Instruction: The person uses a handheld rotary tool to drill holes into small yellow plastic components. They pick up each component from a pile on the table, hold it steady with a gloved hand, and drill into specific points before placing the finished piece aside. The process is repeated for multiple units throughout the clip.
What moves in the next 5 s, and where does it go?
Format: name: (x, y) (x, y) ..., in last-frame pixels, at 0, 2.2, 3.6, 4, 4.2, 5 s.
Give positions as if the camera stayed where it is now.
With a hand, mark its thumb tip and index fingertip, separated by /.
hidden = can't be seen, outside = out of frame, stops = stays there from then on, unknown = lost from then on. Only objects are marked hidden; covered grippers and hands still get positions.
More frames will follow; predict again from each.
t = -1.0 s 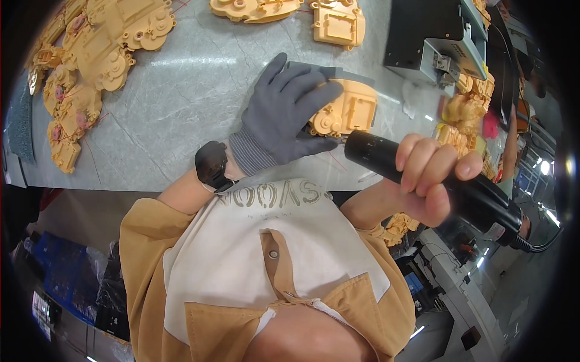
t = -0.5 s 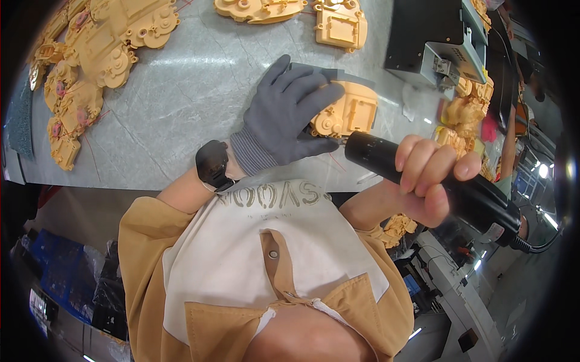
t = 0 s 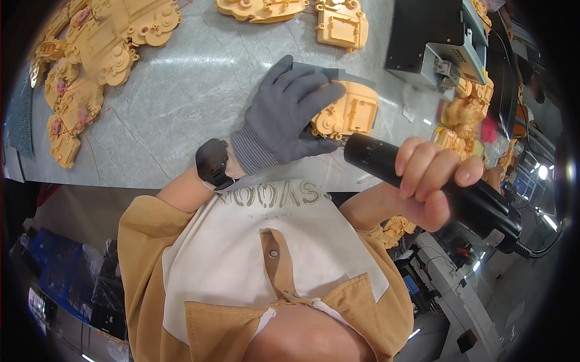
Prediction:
black electric rotary driver: (438, 186) (512, 178) (469, 199) (464, 183) (459, 172) (510, 126)
yellow plastic housing: (344, 110) (335, 95) (342, 102) stops
left hand: (331, 144)/(343, 88) (321, 123)/(328, 68) (326, 132)/(338, 76) stops
right hand: (435, 199)/(472, 175) (514, 164)/(532, 159) (459, 188)/(499, 168) (444, 161)/(485, 146) (435, 155)/(472, 134) (505, 98)/(520, 104)

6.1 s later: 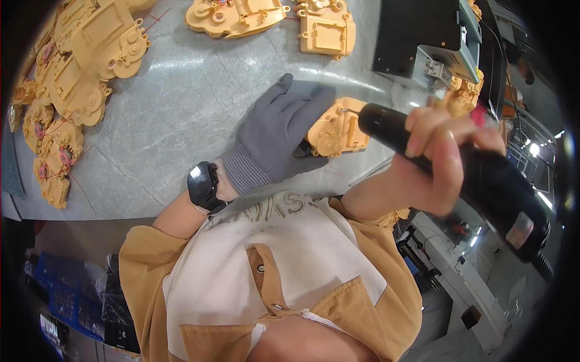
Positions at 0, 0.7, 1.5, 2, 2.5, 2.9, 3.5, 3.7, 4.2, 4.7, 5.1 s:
black electric rotary driver: (458, 167) (453, 167) (446, 177) (451, 185) (457, 171) (456, 159) (458, 160) (442, 231) (390, 320) (361, 306) (407, 275)
yellow plastic housing: (342, 128) (340, 126) (338, 125) (339, 125) (338, 126) (338, 124) (338, 127) (338, 120) (279, 91) (342, 130) (345, 134)
dark gray fixture block: (326, 114) (326, 114) (325, 115) (325, 115) (325, 115) (325, 113) (329, 117) (332, 116) (299, 91) (342, 143) (339, 139)
left hand: (316, 155)/(329, 93) (325, 153)/(329, 97) (308, 146)/(323, 126) (319, 150)/(326, 105) (322, 153)/(324, 95) (321, 150)/(322, 95) (322, 146)/(323, 86) (329, 130)/(323, 77) (268, 102)/(237, 57) (333, 117)/(326, 75) (335, 117)/(323, 74)
right hand: (452, 148)/(498, 127) (471, 177)/(508, 148) (471, 192)/(507, 158) (472, 203)/(511, 173) (462, 164)/(502, 140) (448, 144)/(494, 127) (457, 180)/(491, 162) (461, 272)/(486, 259) (407, 359)/(433, 349) (383, 357)/(416, 349) (412, 318)/(453, 295)

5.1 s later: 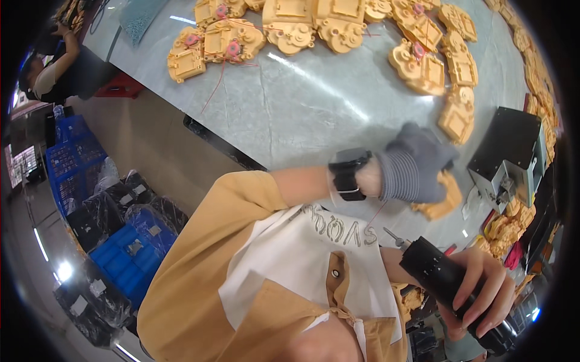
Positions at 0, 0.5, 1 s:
black electric rotary driver: (458, 291) (470, 295) (476, 278)
yellow plastic housing: (438, 193) (432, 189) (436, 165)
dark gray fixture block: (434, 193) (436, 185) (424, 174)
left hand: (440, 176)/(444, 145) (431, 165)/(445, 134) (434, 153)/(443, 127)
right hand: (449, 332)/(480, 323) (476, 323)/(488, 321) (484, 286)/(501, 284)

